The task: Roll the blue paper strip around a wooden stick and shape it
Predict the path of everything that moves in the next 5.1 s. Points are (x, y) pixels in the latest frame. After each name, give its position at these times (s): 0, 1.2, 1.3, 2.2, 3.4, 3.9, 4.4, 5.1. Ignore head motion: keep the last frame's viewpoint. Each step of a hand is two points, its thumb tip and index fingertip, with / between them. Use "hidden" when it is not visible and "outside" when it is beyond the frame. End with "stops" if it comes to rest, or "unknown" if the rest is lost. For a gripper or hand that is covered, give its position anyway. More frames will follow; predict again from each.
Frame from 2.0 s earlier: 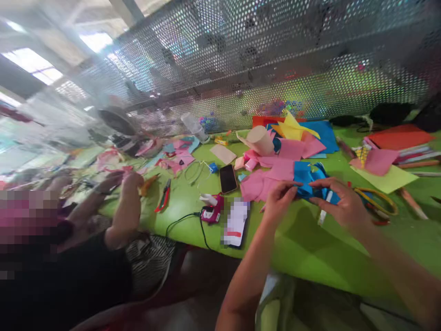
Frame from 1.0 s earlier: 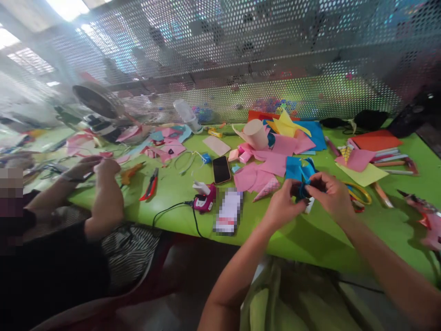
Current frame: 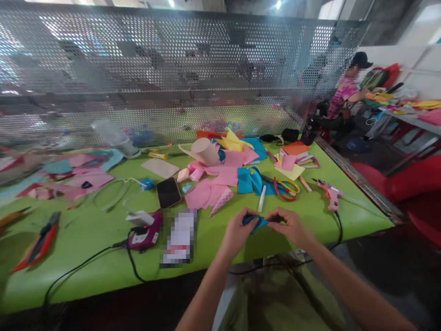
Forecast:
blue paper strip: (256, 222) (247, 218) (247, 218) (248, 220) (254, 216) (251, 219) stops
pale wooden stick: (310, 165) (310, 165) (310, 165) (310, 165) (310, 165) (307, 169) (310, 162) (294, 185)
left hand: (258, 219)/(258, 219) (241, 219)/(242, 217) (242, 218)/(241, 214) (246, 218)/(249, 211) (254, 211)/(258, 211) (254, 217)/(256, 214) (253, 218)/(255, 214) (248, 214)/(249, 209)
right hand: (265, 224)/(266, 221) (269, 197)/(260, 197) (267, 196)/(261, 197) (304, 182)/(302, 181) (302, 180)/(302, 182) (315, 170)/(310, 169) (314, 164)/(314, 167) (303, 183)/(302, 184)

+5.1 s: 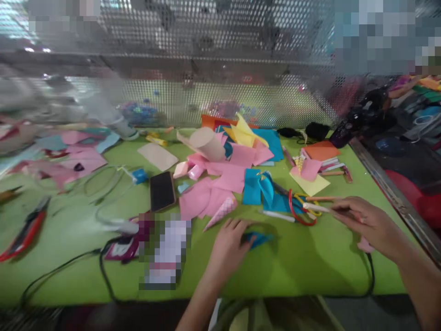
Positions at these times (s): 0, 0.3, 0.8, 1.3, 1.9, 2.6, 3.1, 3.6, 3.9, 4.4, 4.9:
pale wooden stick: (320, 209) (283, 232) (262, 242) (266, 243) (268, 246) (268, 249) (266, 249) (266, 251) (265, 253) (264, 253) (262, 255)
left hand: (252, 231)/(255, 224) (252, 230)/(255, 230) (254, 233)/(259, 231) (244, 231)/(251, 223) (255, 251)/(257, 242) (255, 249)/(253, 250) (256, 253)/(254, 251) (256, 253)/(255, 253) (256, 256)/(253, 254) (255, 260)/(255, 254) (252, 259)/(253, 256)
right hand: (335, 212)/(330, 209) (297, 232)/(294, 228) (271, 245)/(269, 244) (277, 244)/(273, 242) (279, 247)/(273, 244) (272, 252)/(275, 252) (272, 248)/(275, 251) (272, 246)/(276, 254) (272, 246)/(276, 254) (269, 252)/(269, 255) (268, 257)/(263, 254)

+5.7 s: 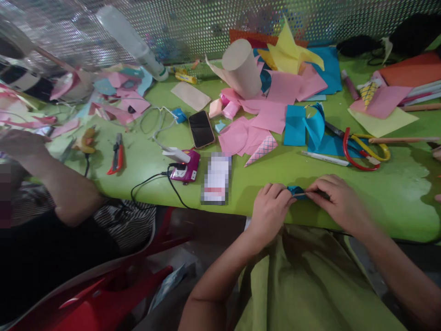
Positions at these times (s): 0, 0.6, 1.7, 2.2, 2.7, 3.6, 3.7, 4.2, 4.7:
blue paper strip: (296, 191) (295, 191) (296, 193) (294, 188) (295, 189) (291, 185) (291, 185) (291, 185) (291, 181)
left hand: (294, 197)/(289, 200) (292, 198)/(290, 195) (293, 200)/(288, 200) (292, 192)/(288, 198) (292, 192)/(290, 192) (289, 190)/(287, 192) (288, 189)/(287, 191) (286, 190)/(285, 191) (284, 183)/(282, 186)
right hand: (306, 190)/(309, 196) (307, 188)/(308, 193) (307, 192)/(308, 196) (308, 186)/(301, 190) (305, 191)/(299, 191) (303, 187)/(293, 185) (303, 188)/(294, 185) (298, 184)/(294, 186) (301, 182)/(293, 181)

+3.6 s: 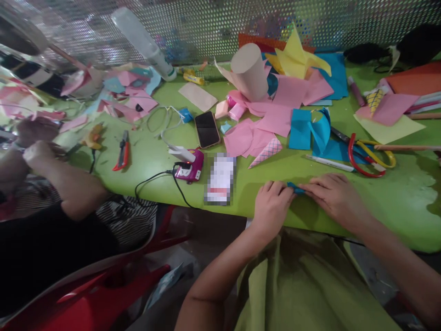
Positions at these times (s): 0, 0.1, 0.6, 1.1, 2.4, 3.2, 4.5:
blue paper strip: (295, 188) (295, 188) (294, 189) (295, 185) (306, 183) (311, 191) (310, 183)
left hand: (293, 193)/(290, 196) (292, 192)/(290, 194) (290, 194)/(289, 194) (288, 186)/(286, 189) (298, 186)/(293, 185) (304, 191)/(297, 189) (308, 186)/(297, 184)
right hand: (307, 191)/(297, 188) (307, 192)/(298, 188) (302, 187)/(297, 189) (305, 186)/(297, 185) (312, 180)/(302, 179) (322, 194)/(333, 200) (338, 182)/(319, 173)

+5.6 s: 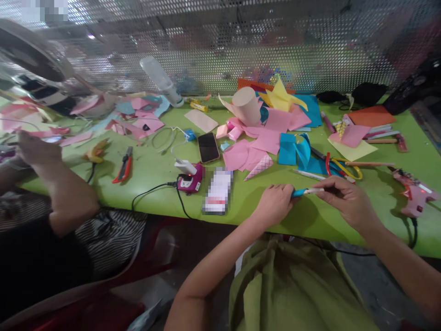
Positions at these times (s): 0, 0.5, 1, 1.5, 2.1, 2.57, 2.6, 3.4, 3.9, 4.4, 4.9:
left hand: (294, 196)/(289, 196) (299, 203)/(292, 201) (302, 203)/(296, 203) (302, 204)/(293, 202) (300, 203)/(292, 201) (299, 203)/(292, 202) (299, 202)/(292, 202) (297, 194)/(293, 194) (297, 191)/(295, 191) (298, 191)/(296, 191) (298, 191)/(290, 188)
right hand: (314, 189)/(313, 188) (314, 196)/(312, 194) (313, 197)/(314, 197) (310, 198)/(311, 199) (308, 197)/(309, 198) (308, 197)/(311, 198) (308, 198)/(311, 198) (311, 196)/(312, 195) (311, 191)/(315, 195) (309, 194)/(318, 201) (313, 188)/(321, 197)

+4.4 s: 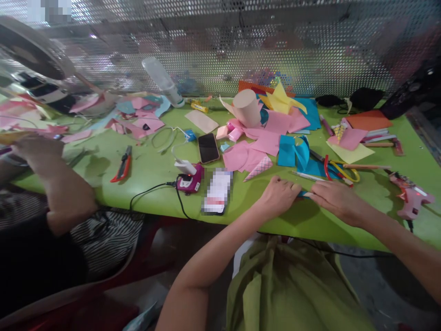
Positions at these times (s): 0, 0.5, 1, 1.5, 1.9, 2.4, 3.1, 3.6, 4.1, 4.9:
blue paper strip: (302, 194) (299, 189) (293, 188) (296, 193) (303, 196) (302, 194) (296, 187) (300, 162) (306, 162) (296, 156)
pale wooden stick: (309, 194) (308, 188) (303, 187) (305, 193) (311, 195) (312, 193) (313, 187) (331, 142) (335, 139) (335, 139)
left hand: (297, 192)/(295, 192) (297, 193)/(289, 190) (291, 191)/(286, 188) (297, 198)/(290, 192) (303, 200)/(294, 195) (300, 199)/(294, 194) (292, 190)/(288, 187) (311, 167)/(305, 171) (311, 174)/(309, 172) (295, 159)/(305, 156)
right hand: (308, 195)/(317, 203) (312, 189)/(319, 198) (309, 192)/(317, 188) (306, 194)/(313, 195) (314, 189)/(311, 191) (307, 195)/(309, 194) (322, 186)/(327, 187) (339, 141)/(338, 140) (309, 160)/(307, 160) (306, 159)/(299, 154)

